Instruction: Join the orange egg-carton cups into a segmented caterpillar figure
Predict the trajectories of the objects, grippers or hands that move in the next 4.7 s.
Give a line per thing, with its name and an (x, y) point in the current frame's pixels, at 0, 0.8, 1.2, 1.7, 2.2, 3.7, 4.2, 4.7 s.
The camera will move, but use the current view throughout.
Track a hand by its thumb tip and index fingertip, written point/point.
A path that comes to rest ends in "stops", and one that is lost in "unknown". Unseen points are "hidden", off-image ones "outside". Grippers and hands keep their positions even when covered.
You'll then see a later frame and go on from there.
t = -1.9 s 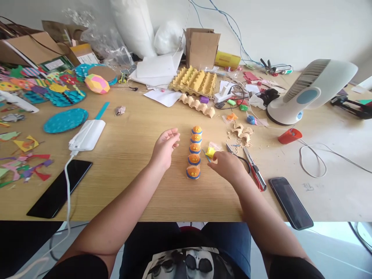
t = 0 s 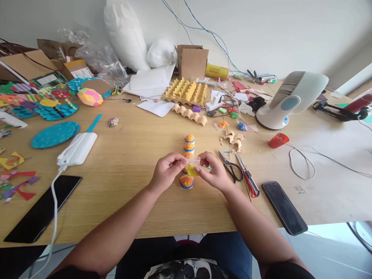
small bag of yellow clay: (191, 168) (195, 170) (196, 174) (195, 174) (195, 174) (217, 147) stops
left hand: (187, 161)/(186, 164) (192, 166)/(193, 164) (192, 168)/(193, 170) (191, 167)/(192, 169) (191, 166)/(193, 167) (177, 153)/(178, 148) (179, 155)/(181, 149) (179, 155)/(181, 149)
right hand: (194, 167)/(198, 165) (196, 167)/(200, 170) (196, 168)/(201, 170) (196, 169)/(199, 170) (197, 168)/(200, 169) (224, 146)/(225, 136) (215, 146)/(209, 143) (223, 143)/(223, 142)

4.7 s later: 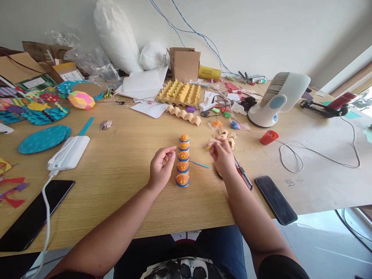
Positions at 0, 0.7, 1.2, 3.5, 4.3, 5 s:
small bag of pink clay: (245, 126) (245, 126) (245, 126) (250, 114) (203, 144) (189, 154)
left hand: (174, 154)/(175, 148) (174, 155)/(176, 148) (173, 154)/(175, 148) (171, 153)/(173, 148) (183, 164)/(185, 162) (184, 163)/(187, 164)
right hand: (216, 140)/(216, 139) (229, 141)/(229, 148) (231, 142)/(230, 149) (251, 118)/(251, 118) (209, 149)/(212, 152) (194, 168)/(190, 164)

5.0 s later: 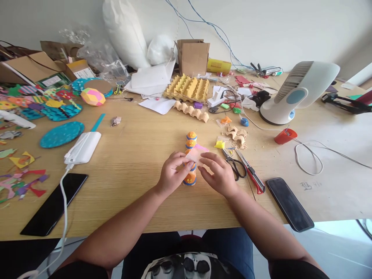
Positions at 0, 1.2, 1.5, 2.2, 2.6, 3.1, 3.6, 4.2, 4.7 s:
small bag of pink clay: (197, 153) (193, 160) (198, 159) (199, 157) (196, 162) (199, 165) (196, 164) (197, 165) (199, 166)
left hand: (191, 162)/(195, 163) (194, 168)/(189, 175) (193, 169)/(186, 176) (192, 163)/(194, 160) (191, 164)/(195, 162) (193, 166)/(194, 165) (194, 166)/(190, 162) (191, 168)/(188, 165) (192, 167)/(196, 166)
right hand: (201, 167)/(197, 163) (201, 170)/(199, 171) (202, 170)/(200, 171) (194, 176)/(199, 166) (199, 167)/(198, 168) (201, 168)/(202, 163) (198, 167)/(196, 162) (198, 169)/(204, 170) (199, 172)/(200, 163)

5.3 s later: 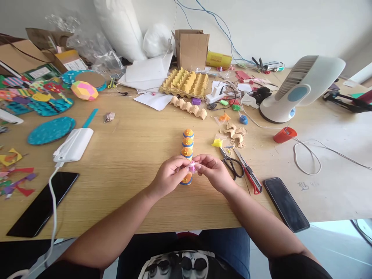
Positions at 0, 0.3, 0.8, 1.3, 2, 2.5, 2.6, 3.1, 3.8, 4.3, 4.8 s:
small bag of pink clay: (192, 167) (193, 167) (195, 167) (193, 165) (193, 166) (194, 166) (194, 167) (200, 172) (190, 184) (193, 182) (205, 181)
left hand: (189, 167)/(193, 169) (188, 166)/(187, 169) (194, 169)/(186, 174) (192, 167)/(183, 173) (190, 163)/(182, 170) (191, 162)/(182, 168) (190, 163)/(182, 169) (198, 168)/(195, 173) (186, 187)/(191, 181) (188, 184)/(189, 183) (182, 171)/(184, 167)
right hand: (194, 165)/(193, 162) (193, 169)/(197, 162) (196, 169)/(202, 166) (197, 168)/(205, 168) (198, 167)/(204, 166) (197, 168)/(202, 167) (197, 169)/(201, 167) (206, 175)/(214, 175) (194, 187)/(200, 187) (197, 185)/(201, 183) (213, 176)/(214, 175)

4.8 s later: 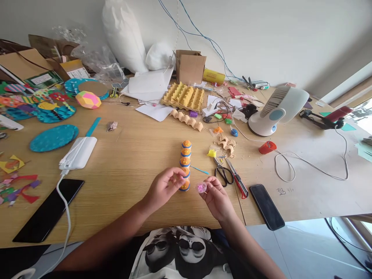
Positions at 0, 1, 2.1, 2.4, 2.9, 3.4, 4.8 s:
small bag of pink clay: (202, 188) (200, 184) (203, 180) (202, 181) (200, 185) (205, 185) hidden
left hand: (183, 179)/(184, 175) (193, 190)/(200, 186) (193, 197)/(203, 184) (193, 200)/(204, 186) (190, 192)/(193, 191) unknown
right hand: (208, 184)/(209, 182) (206, 184)/(204, 180) (202, 180)/(206, 184) (201, 181)/(205, 185) (201, 186)/(204, 182) (212, 185)/(207, 181) (190, 178)/(191, 183)

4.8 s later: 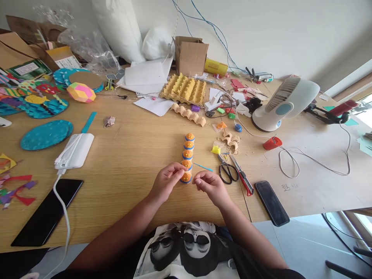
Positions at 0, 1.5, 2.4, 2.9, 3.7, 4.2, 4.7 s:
tiny piece of pink clay: hidden (195, 182) (194, 184) (203, 182) (198, 183) hidden hidden
right hand: (196, 178)/(196, 182) (196, 177)/(196, 186) (194, 183)/(196, 188) (204, 181)/(203, 177) (200, 176)/(202, 189) (202, 177)/(204, 184) (202, 176)/(202, 184)

